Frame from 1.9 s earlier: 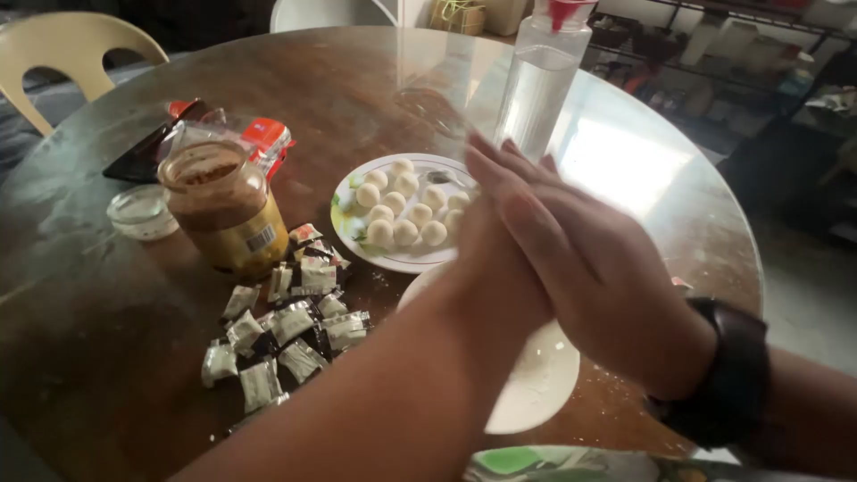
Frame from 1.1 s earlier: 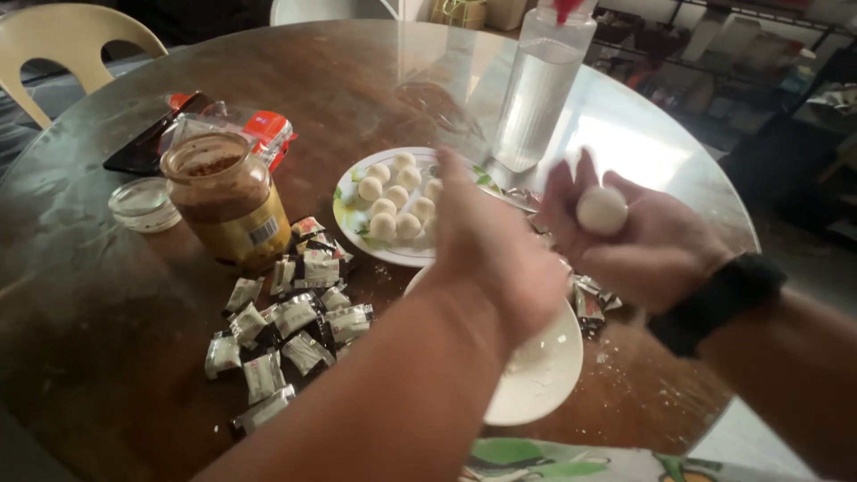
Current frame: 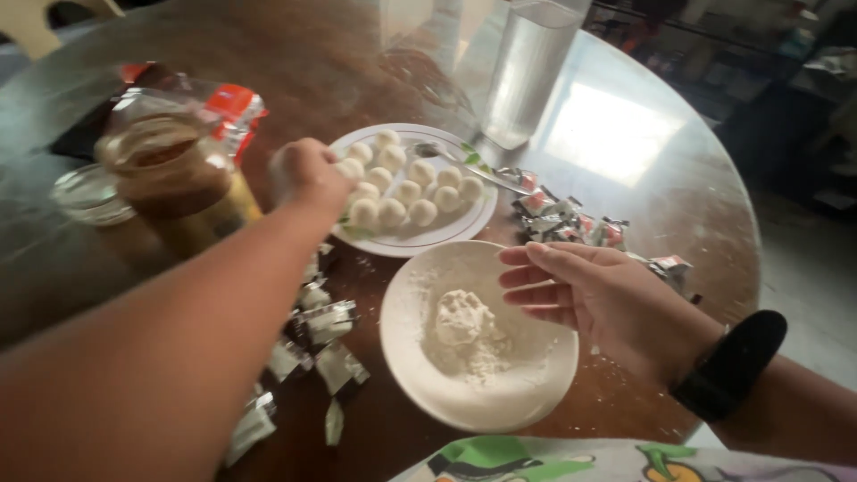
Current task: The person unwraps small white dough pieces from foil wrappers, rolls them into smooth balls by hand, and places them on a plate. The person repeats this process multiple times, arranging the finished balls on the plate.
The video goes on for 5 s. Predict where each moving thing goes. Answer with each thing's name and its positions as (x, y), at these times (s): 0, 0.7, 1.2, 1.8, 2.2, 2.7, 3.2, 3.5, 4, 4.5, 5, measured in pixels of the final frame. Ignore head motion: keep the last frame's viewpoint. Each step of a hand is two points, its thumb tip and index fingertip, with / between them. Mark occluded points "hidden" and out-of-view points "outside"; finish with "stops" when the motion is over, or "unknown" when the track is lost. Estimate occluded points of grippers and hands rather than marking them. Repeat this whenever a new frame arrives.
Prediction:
white dough piece: hidden hidden (480, 320) (557, 318) (576, 301) (548, 304) (537, 305) (541, 300) (548, 302) (553, 308) (567, 306)
rough white dough lump: (462, 317) (449, 319) (470, 330) (503, 304) (518, 328) (554, 296) (569, 297) (541, 307) (580, 336) (615, 341) (594, 382)
left hand: (359, 176)/(337, 159) (382, 227)/(379, 212) (471, 350)/(471, 290) (520, 301)/(490, 279) (469, 260)/(500, 290) (465, 223)/(505, 276) (493, 239)/(519, 275) (475, 258)/(500, 280) (514, 281)/(498, 274) (543, 321)/(525, 301) (522, 361)/(497, 331)
right hand: (542, 234)/(509, 258) (457, 354)/(443, 284) (475, 330)/(478, 316) (548, 261)/(523, 293) (562, 227)/(593, 280) (535, 257)/(499, 280) (529, 286)/(496, 277) (542, 277)/(510, 281) (546, 276)/(521, 282) (540, 289)/(524, 291) (555, 257)/(538, 274)

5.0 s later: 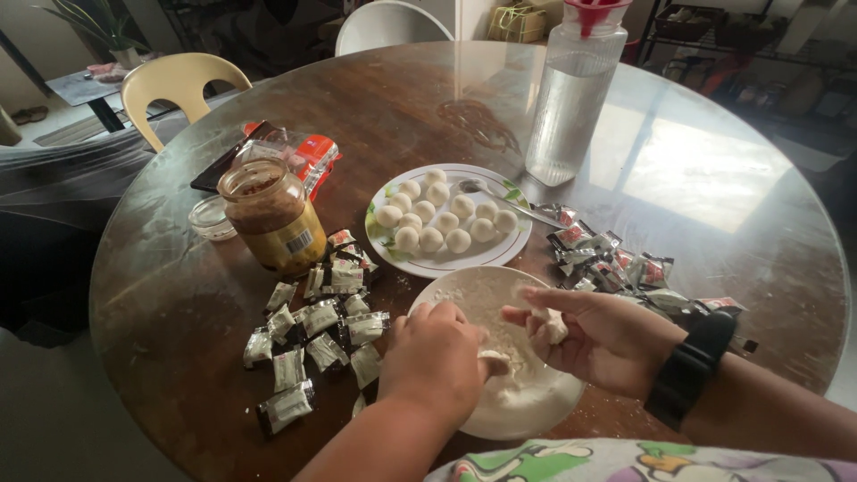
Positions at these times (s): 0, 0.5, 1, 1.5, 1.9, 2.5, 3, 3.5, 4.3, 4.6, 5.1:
white dough piece: (550, 329) (537, 315) (541, 310) (520, 271) (509, 313) (496, 289) (486, 271) (503, 276) (529, 284) (553, 270) (493, 218)
rough white dough lump: (494, 364) (511, 368) stops
left hand: (498, 372)/(483, 345) (481, 309)/(470, 280) (474, 310)/(466, 278) (448, 211)/(503, 226) (456, 209)/(534, 232) (505, 248)/(502, 264) (507, 254)/(522, 285) (553, 237)/(479, 200) (511, 234)/(424, 205) (518, 237)/(433, 202) (435, 147)/(491, 161)
right hand: (538, 283)/(528, 298) (531, 286)/(511, 284) (537, 255)/(518, 282) (538, 215)/(503, 251) (498, 255)/(503, 199) (583, 214)/(546, 208) (583, 218)/(540, 217) (532, 229)/(479, 231) (538, 250)/(508, 262) (558, 229)/(545, 247) (556, 183)/(503, 194)

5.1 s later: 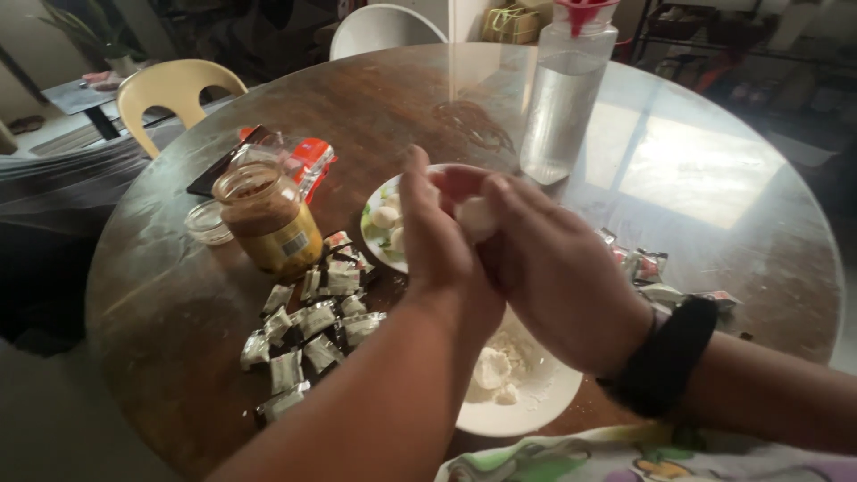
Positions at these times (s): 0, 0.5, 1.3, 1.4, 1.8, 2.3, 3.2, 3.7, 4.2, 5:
white dough piece: (475, 217) hidden hidden hidden hidden hidden hidden hidden (545, 250) (523, 248)
left hand: (416, 148)/(473, 161) (492, 115)/(545, 133) (498, 152)/(577, 154) (495, 158)/(575, 157) (488, 165)/(572, 181) (481, 192)/(573, 193) (484, 184)/(572, 209) (402, 187)/(475, 183) (483, 193)/(491, 204) (516, 233)/(513, 257)
right hand: (536, 180)/(484, 193) (517, 173)/(483, 44) (521, 173)/(461, 117) (522, 162)/(467, 128) (496, 193)/(447, 143) (489, 185)/(455, 132) (490, 215)/(460, 158) (491, 225)/(456, 188) (563, 199)/(517, 223) (545, 233)/(511, 245)

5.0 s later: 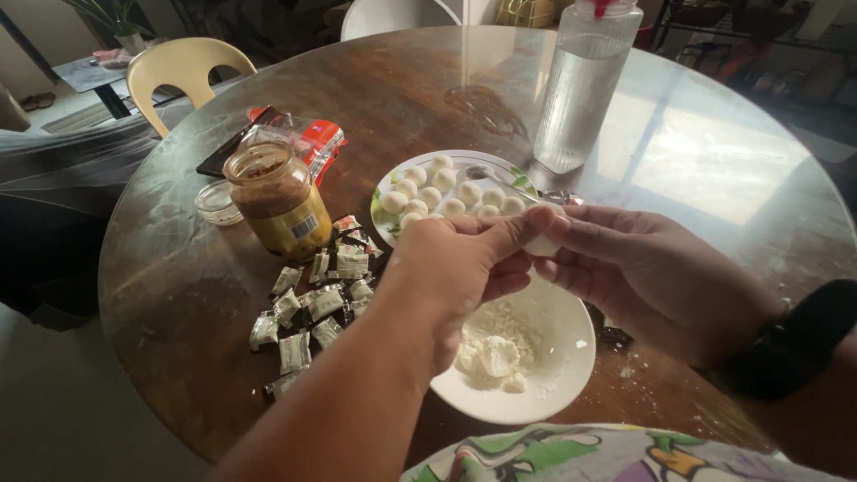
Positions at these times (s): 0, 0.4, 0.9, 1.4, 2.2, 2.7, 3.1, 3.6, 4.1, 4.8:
white dough piece: (542, 232) (535, 249) (526, 264) (521, 297) (517, 318) (492, 306) (490, 309) (490, 309) hidden hidden
foil candy wrapper: (351, 261) (351, 261) (351, 261) (351, 261) (351, 261) (347, 262) (396, 215) (498, 257) (549, 300) (559, 260)
left hand: (538, 214)/(532, 241) (530, 242)/(530, 256) (524, 256)/(524, 273) (523, 275)/(518, 295) (463, 261)/(474, 302) (347, 277)/(335, 255) (396, 238)/(387, 235) (504, 230)/(492, 221) (529, 254)/(529, 272) (547, 265)/(544, 225)
right hand: (566, 216)/(530, 229) (557, 239)/(533, 251) (560, 244)/(527, 267) (538, 275)/(518, 294) (528, 300)/(510, 313) (495, 303)/(496, 307) (489, 259)/(480, 255) (514, 237)/(519, 247) (559, 296)/(568, 293) (603, 245)/(571, 242)

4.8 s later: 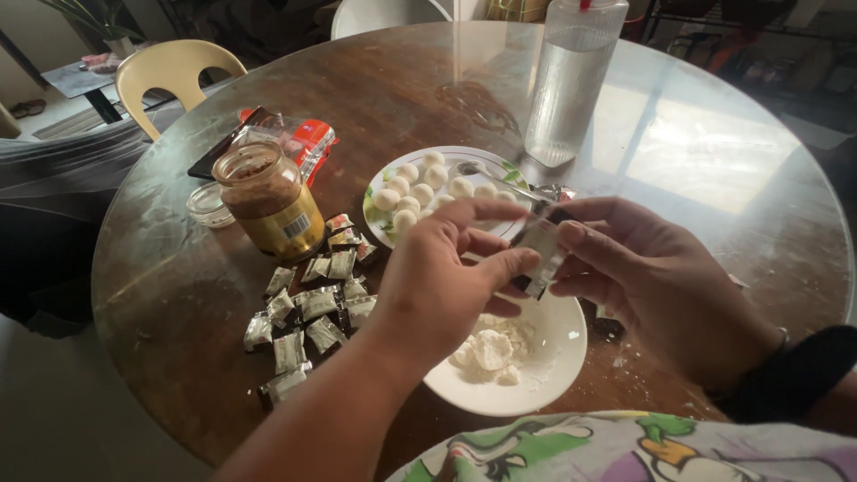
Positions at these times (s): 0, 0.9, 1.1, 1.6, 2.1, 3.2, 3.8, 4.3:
white dough piece: hidden hidden hidden hidden (496, 304) (522, 241) (544, 245) (543, 258)
foil candy wrapper: (540, 250) (541, 258) (542, 254) (569, 256) hidden hidden hidden hidden
dark round chocolate: hidden hidden (512, 250) (509, 261) (568, 253) hidden (541, 242) (542, 254)
left hand: (530, 256)/(527, 218) (516, 254)/(530, 261) (512, 255)/(524, 268) (499, 261)/(504, 269) (499, 294)/(473, 282) (531, 228)/(539, 232) (550, 244)/(523, 215) (557, 287)/(533, 217)
right hand: (584, 236)/(555, 234) (565, 257)/(548, 260) (567, 240)/(541, 248) (592, 243)/(591, 238) (589, 246)/(568, 251) (549, 253)/(531, 228) (572, 236)/(539, 245) (567, 243)/(544, 259)

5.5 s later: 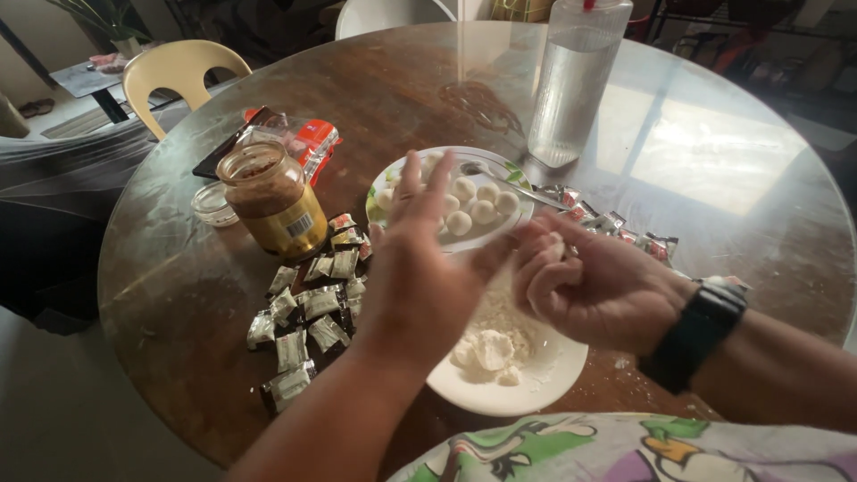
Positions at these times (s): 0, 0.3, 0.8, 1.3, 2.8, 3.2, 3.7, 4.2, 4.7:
white dough piece: (550, 249) (549, 246) (545, 239) (542, 255) (503, 270) (535, 248) (548, 258) (538, 241) (550, 257)
left hand: (526, 243)/(455, 155) (479, 240)/(426, 176) (464, 253)/(415, 193) (460, 267)/(426, 209) (457, 267)/(413, 214) (444, 270)/(375, 221) (449, 271)/(383, 221) (449, 269)/(383, 224) (462, 263)/(402, 220)
right hand: (547, 216)/(533, 230) (549, 209)/(577, 239) (540, 204)/(511, 216) (559, 194)/(543, 235) (513, 222)/(508, 252) (524, 205)/(504, 208) (533, 216)/(554, 238) (535, 209)/(514, 209) (540, 213)/(558, 242)

